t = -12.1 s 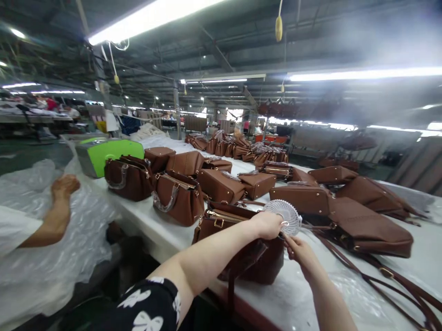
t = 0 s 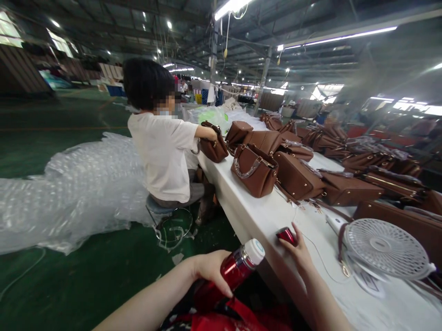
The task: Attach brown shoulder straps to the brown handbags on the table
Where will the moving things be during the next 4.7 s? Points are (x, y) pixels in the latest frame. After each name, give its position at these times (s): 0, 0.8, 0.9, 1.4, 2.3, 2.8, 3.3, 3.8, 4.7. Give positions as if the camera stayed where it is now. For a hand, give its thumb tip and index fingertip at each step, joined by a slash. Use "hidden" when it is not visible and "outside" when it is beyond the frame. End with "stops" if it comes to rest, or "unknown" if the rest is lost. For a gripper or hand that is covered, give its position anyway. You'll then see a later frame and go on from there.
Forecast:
red thermos bottle: (235, 268) (254, 270) (256, 273) (260, 276) (258, 263) (264, 256) (273, 243) (271, 242) (272, 240)
white thermos stopper: (255, 250) (279, 261) (281, 261) (286, 268) (289, 263) (318, 272) (327, 267) (322, 268) hidden
left hand: (228, 306)/(238, 279) (255, 291)/(252, 268) (258, 293)/(254, 269) (260, 305)/(258, 275) (261, 286)/(258, 262) (265, 279)/(263, 254) (269, 263)/(268, 243) (264, 259)/(264, 240) (268, 259)/(265, 240)
right hand: (282, 237)/(289, 226) (274, 256)/(279, 259) (270, 256)/(277, 262) (283, 274)/(280, 262) (287, 263)/(285, 257) (314, 280)/(317, 260) (322, 268)/(328, 262) (318, 268)/(332, 260) (310, 264)/(322, 254)

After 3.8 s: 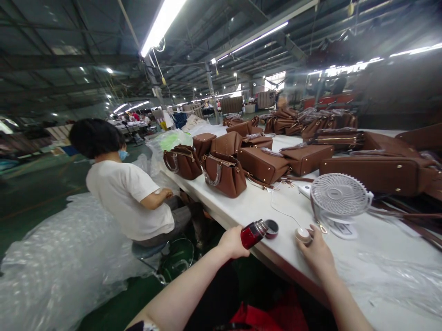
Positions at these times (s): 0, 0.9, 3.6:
right hand: (298, 238)/(309, 225) (283, 239)/(291, 225) unknown

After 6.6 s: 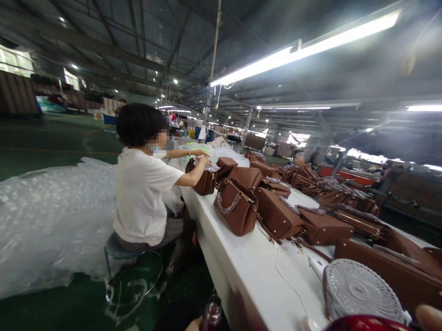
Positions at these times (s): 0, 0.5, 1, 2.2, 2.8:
red thermos bottle: hidden hidden (215, 321) outside outside
red thermos cup lid: hidden hidden (306, 321) outside outside

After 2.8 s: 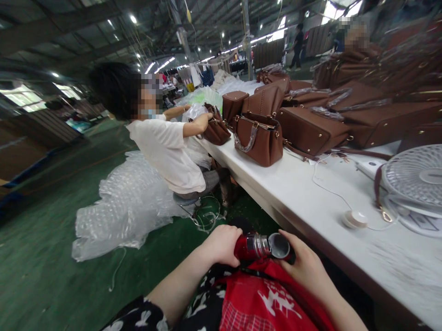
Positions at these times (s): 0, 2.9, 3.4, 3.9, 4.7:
red thermos bottle: (247, 247) hidden hidden (257, 231) (258, 239)
red thermos cup lid: (281, 247) hidden hidden (309, 230) (293, 242)

